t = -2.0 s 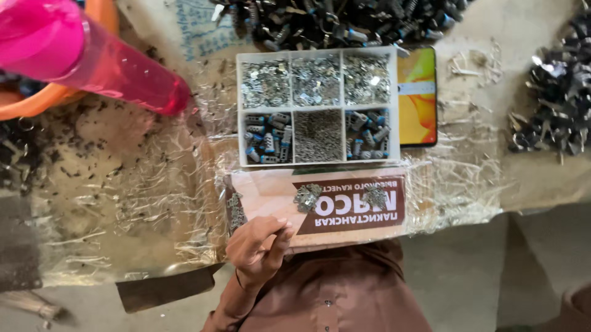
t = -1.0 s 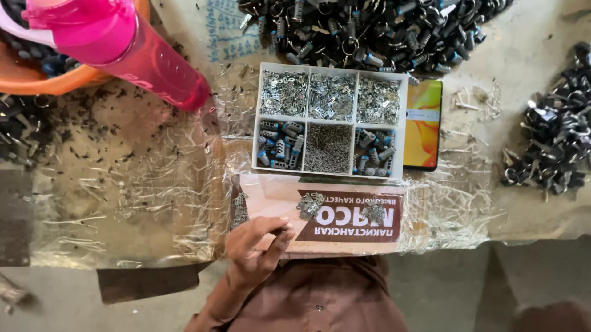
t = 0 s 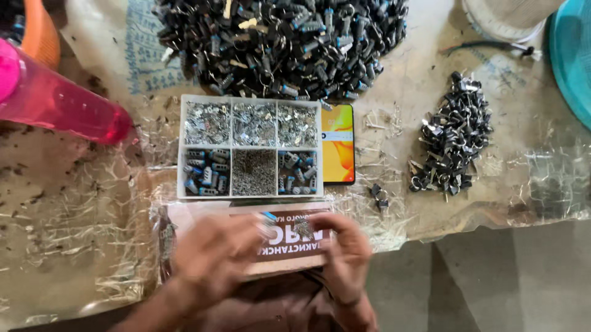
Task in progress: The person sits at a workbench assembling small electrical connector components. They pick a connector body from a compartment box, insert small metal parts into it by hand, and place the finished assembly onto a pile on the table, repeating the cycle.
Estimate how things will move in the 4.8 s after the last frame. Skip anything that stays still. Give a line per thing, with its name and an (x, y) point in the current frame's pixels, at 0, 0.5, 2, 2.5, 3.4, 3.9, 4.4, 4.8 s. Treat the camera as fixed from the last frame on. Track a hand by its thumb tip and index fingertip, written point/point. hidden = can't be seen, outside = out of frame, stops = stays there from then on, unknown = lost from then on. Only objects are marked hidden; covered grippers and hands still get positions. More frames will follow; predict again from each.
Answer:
grey slotted cylinder with blue end: (268, 219) (269, 201) (243, 155) (250, 162) (244, 160) (246, 159) (244, 165) (243, 163)
left hand: (261, 238)/(259, 225) (276, 209)/(269, 189) (254, 162)/(241, 141) (255, 167)/(249, 148) (253, 167)/(241, 145) (246, 165)/(245, 143) (255, 172)/(243, 147) (254, 170)/(242, 145)
right hand: (326, 243)/(327, 224) (280, 209)/(280, 186) (267, 149)/(264, 149) (273, 154)/(270, 151) (268, 148)/(267, 147) (264, 160)/(260, 154) (270, 156)/(268, 147) (273, 153)/(269, 143)

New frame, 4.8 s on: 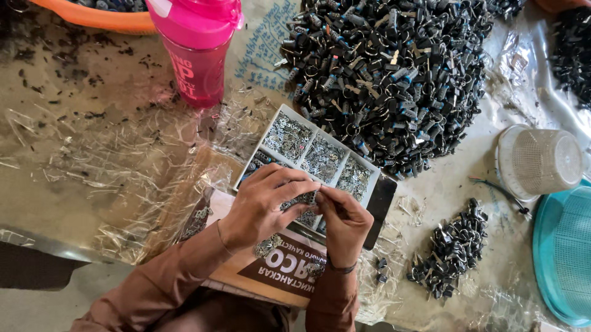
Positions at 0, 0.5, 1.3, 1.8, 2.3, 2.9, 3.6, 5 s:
right hand: (321, 197)/(323, 188) (321, 200)/(316, 198) (317, 208)/(319, 203) (319, 186)/(325, 183) (319, 196)/(320, 197) stops

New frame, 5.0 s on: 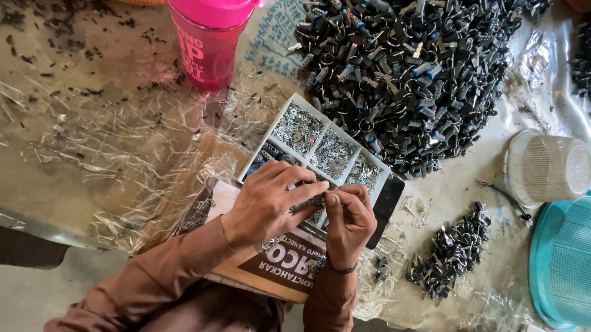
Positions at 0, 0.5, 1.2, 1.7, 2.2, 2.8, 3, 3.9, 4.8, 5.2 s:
grey slotted cylinder with blue end: (316, 198) (314, 198) (316, 198) (320, 210) (309, 232) (161, 244) (152, 251) (241, 304) (174, 269) (184, 260)
left hand: (313, 209)/(325, 184) (313, 209)/(325, 186) (312, 208)/(323, 185) (314, 219)/(325, 198) (307, 244)/(314, 216) (178, 263)/(159, 222) (166, 269)/(148, 233) (234, 316)/(242, 285) (180, 285)/(170, 255) (187, 275)/(181, 245)
right hand: (330, 194)/(328, 195) (320, 199)/(324, 195) (326, 200)/(325, 196) (342, 216)/(338, 211) (328, 266)/(322, 240) (200, 268)/(217, 235) (177, 252)/(211, 206) (255, 299)/(263, 301) (196, 244)/(213, 218) (210, 271)/(237, 242)

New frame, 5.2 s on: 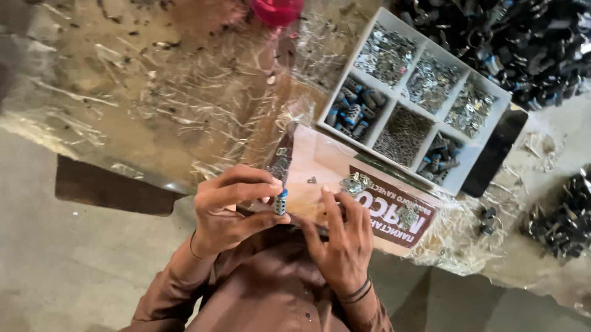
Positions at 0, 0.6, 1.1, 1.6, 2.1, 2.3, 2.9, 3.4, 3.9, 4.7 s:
grey slotted cylinder with blue end: (281, 202) (298, 220) (275, 199) (282, 205) (342, 253) (359, 261) (363, 263) (368, 266) (362, 255) (368, 258)
left hand: (285, 217)/(277, 186) (298, 234)/(296, 206) (280, 212)/(269, 183) (287, 221)/(279, 192) (336, 266)/(345, 240) (350, 273)/(364, 250) (355, 276)/(371, 250) (357, 276)/(374, 259) (356, 267)/(369, 244) (360, 271)/(373, 246)
right hand: (303, 215)/(328, 186) (289, 223)/(312, 189) (286, 217)/(309, 186) (317, 230)/(313, 215) (356, 260)/(355, 258) (367, 261)/(372, 256) (372, 260)/(390, 268) (360, 262)/(370, 249) (355, 248)/(374, 238) (365, 263)/(376, 262)

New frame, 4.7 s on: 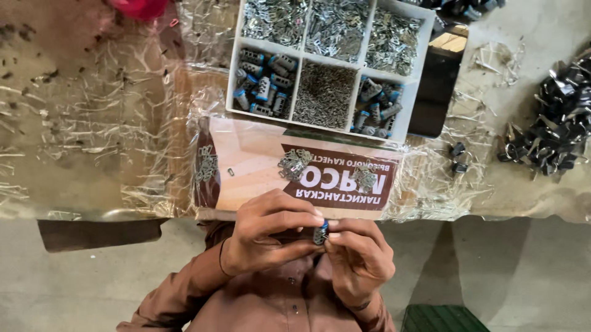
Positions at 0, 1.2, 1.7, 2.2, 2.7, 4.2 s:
grey slotted cylinder with blue end: (320, 232) (283, 210) (300, 225) (314, 232) (313, 228) (307, 232)
left hand: (318, 247)/(319, 219) (286, 226)/(278, 196) (304, 240)/(299, 212) (308, 246)/(310, 215) (306, 242)/(311, 215) (303, 245)/(304, 217)
right hand: (328, 237)/(338, 232) (316, 209)/(332, 190) (311, 238)/(320, 233) (324, 236)/(328, 230) (323, 233)/(325, 214) (320, 234)/(322, 233)

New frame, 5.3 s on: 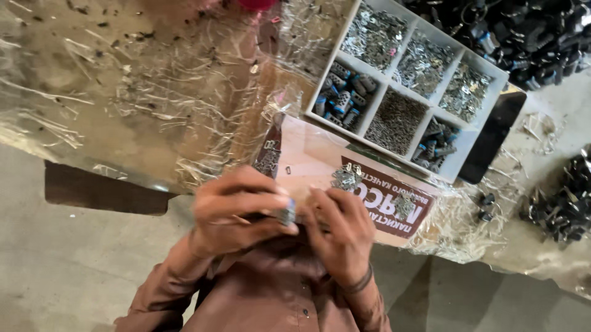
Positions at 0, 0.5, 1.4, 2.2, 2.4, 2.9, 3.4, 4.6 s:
grey slotted cylinder with blue end: (288, 213) (307, 226) (365, 248) (372, 253) (379, 258) (381, 223) (390, 230) (367, 231)
pair of black-headed keys on a ring: (486, 207) (486, 207) (486, 207) (486, 207) (486, 207) (486, 207) (398, 235) (376, 236)
left hand: (293, 228)/(283, 200) (311, 242)/(306, 213) (360, 262)/(365, 232) (366, 266)/(374, 237) (370, 269)/(384, 240) (363, 223)/(384, 217) (380, 231)/(397, 220) (353, 231)/(361, 219)
right hand: (306, 211)/(318, 191) (336, 240)/(334, 232) (364, 256)/(365, 252) (367, 265)/(373, 254) (373, 259)/(379, 243) (483, 208)/(508, 205) (396, 239)/(409, 230) (372, 235)/(374, 224)

